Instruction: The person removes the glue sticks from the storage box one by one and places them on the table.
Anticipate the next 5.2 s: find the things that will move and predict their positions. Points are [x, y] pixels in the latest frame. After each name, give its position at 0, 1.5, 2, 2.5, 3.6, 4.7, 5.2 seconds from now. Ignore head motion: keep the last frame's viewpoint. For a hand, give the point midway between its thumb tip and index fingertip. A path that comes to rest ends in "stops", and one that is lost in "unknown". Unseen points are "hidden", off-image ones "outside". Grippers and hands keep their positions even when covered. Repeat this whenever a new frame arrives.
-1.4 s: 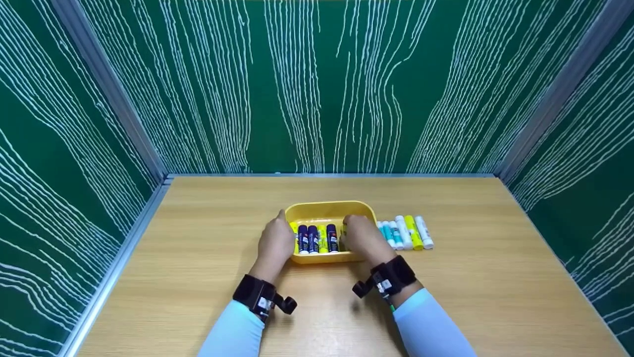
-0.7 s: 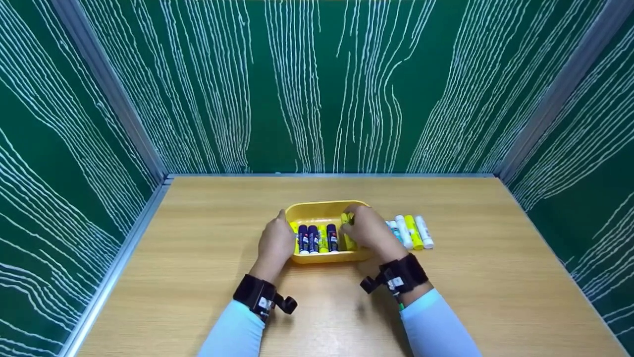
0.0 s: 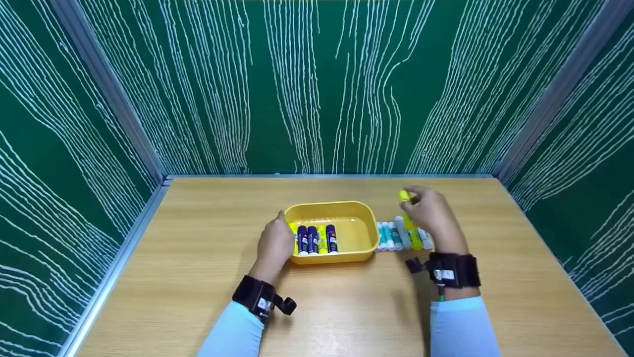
yellow glue stick: [407, 210] [432, 232] stops
right hand: [414, 195] [442, 221] [442, 222] [442, 218] [387, 211] [384, 215] [385, 216]

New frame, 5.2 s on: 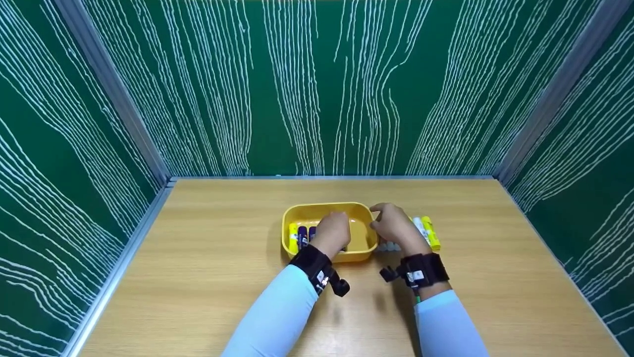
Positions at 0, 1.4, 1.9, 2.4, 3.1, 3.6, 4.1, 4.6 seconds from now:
dark blue glue stick: hidden [318, 219] [295, 214] [275, 216] [273, 236] [277, 238] stops
left hand: [357, 229] [333, 205] [308, 200] [289, 201] [289, 222] [293, 224] [294, 226] [290, 222]

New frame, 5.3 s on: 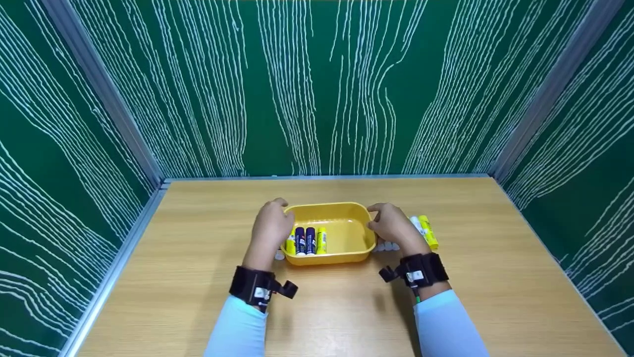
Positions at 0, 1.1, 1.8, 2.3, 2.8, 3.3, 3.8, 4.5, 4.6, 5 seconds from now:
yellow glue stick: [322, 241] [327, 250] [331, 251] [331, 250] [328, 225] [300, 214] [274, 213] [262, 230] [264, 234] [268, 240]
left hand: [303, 204] [338, 230] [343, 235] [346, 231] [342, 211] [315, 200] [288, 198] [274, 216] [276, 219] [282, 225]

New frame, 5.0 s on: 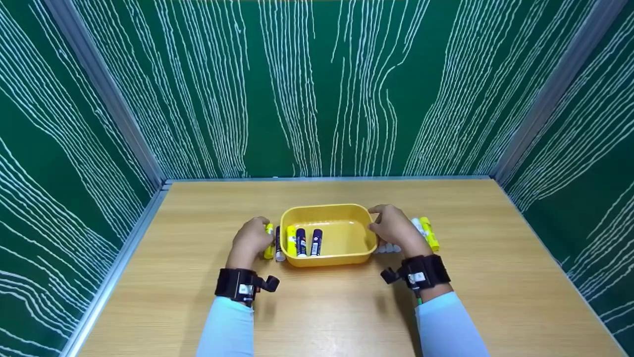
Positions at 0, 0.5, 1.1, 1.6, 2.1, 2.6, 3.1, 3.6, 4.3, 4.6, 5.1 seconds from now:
dark blue glue stick: [316, 242] [316, 242] [316, 242] [316, 242] [316, 242] [316, 242] [321, 251] [322, 250] [322, 236] [309, 224] [285, 217]
left hand: [283, 227] [285, 228] [284, 226] [285, 207] [320, 203] [331, 226] [333, 234] [335, 236] [336, 225] [324, 207] [299, 200]

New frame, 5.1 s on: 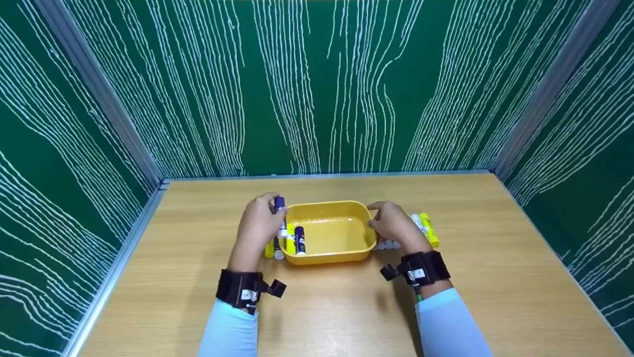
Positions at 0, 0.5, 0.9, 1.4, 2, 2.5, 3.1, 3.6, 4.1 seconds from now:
dark blue glue stick: [281, 216] [259, 224] [256, 233] [259, 240] stops
left hand: [296, 198] [274, 206] [271, 216] [274, 224] [273, 226] [277, 212] [322, 224] [320, 229] [319, 233]

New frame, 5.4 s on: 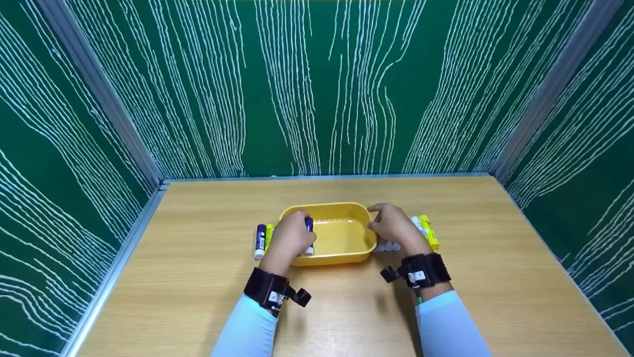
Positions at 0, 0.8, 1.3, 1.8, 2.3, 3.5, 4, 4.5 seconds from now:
dark blue glue stick: [309, 235] [272, 221] [252, 229] [250, 240] stops
left hand: [324, 222] [285, 207] [265, 215] [264, 227] [265, 226] [319, 226] stops

